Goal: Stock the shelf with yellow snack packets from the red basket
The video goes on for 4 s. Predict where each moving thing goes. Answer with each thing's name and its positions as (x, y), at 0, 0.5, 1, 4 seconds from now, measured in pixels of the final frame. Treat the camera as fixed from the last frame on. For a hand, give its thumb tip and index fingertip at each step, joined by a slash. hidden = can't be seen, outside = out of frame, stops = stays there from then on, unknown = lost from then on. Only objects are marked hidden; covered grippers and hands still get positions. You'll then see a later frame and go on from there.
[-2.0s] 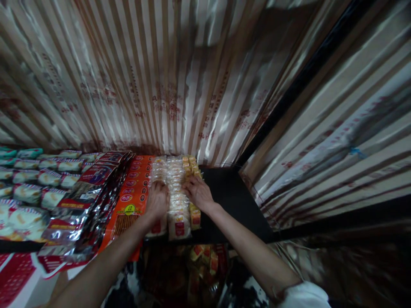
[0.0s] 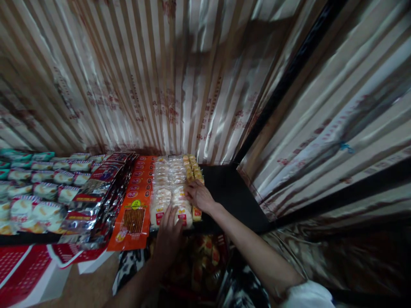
left hand: (179, 226)/(183, 219) (182, 242)/(189, 225) (181, 243)/(189, 226) unknown
right hand: (186, 196)/(187, 196) (184, 200)/(186, 200) (184, 202)/(184, 201) (193, 263)/(187, 260)

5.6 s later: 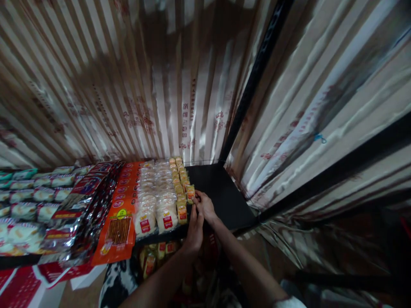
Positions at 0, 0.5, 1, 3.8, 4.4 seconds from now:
left hand: (200, 212)/(194, 206) (198, 208)/(191, 203) (195, 204)/(190, 198) (157, 252)/(158, 247) (172, 275)/(173, 261)
right hand: (193, 198)/(192, 193) (190, 195)/(191, 189) (193, 193)/(189, 191) (166, 241)/(163, 236) (180, 265)/(179, 254)

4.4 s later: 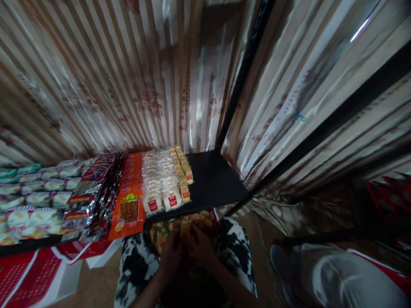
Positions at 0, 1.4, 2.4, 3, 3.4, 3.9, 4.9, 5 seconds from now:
yellow snack packet: (185, 228) (192, 181) (190, 181) (190, 181) (190, 181) (190, 181) hidden hidden
yellow snack packet: hidden hidden hidden hidden (186, 231) (201, 194) (191, 188) (191, 187)
right hand: (187, 232)/(185, 226) (193, 184)/(192, 176) (201, 209)/(199, 205) (172, 242)/(169, 231) (188, 236)/(189, 227) (203, 195)/(203, 186) (195, 189)/(192, 181) (194, 189)/(192, 181)

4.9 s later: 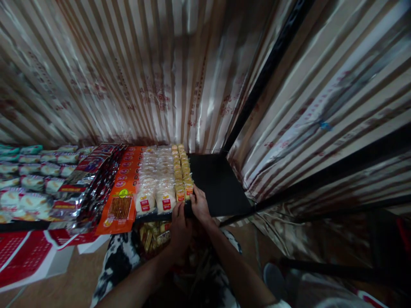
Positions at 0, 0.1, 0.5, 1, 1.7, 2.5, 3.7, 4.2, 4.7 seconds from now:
right hand: (192, 194)/(190, 184) (191, 194)/(191, 184) (202, 179)/(197, 174) (203, 168)/(193, 166) (197, 159)/(186, 158) (202, 155)/(191, 155) unknown

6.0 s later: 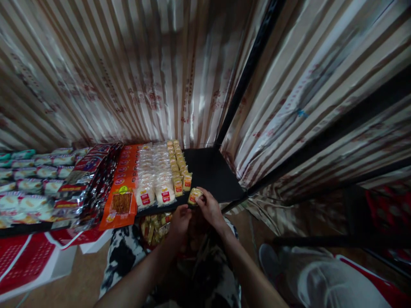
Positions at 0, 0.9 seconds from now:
yellow snack packet: (195, 197) (188, 186)
left hand: (191, 213)/(188, 207) (190, 203)/(191, 196)
right hand: (197, 198)/(196, 188) (198, 179)/(193, 176)

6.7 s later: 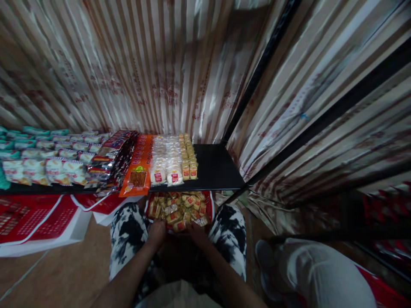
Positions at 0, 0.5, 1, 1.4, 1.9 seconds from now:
right hand: (188, 222)/(186, 228) (190, 226)/(187, 232) (189, 215)/(189, 222) (191, 205)/(191, 205) (176, 184)/(171, 174)

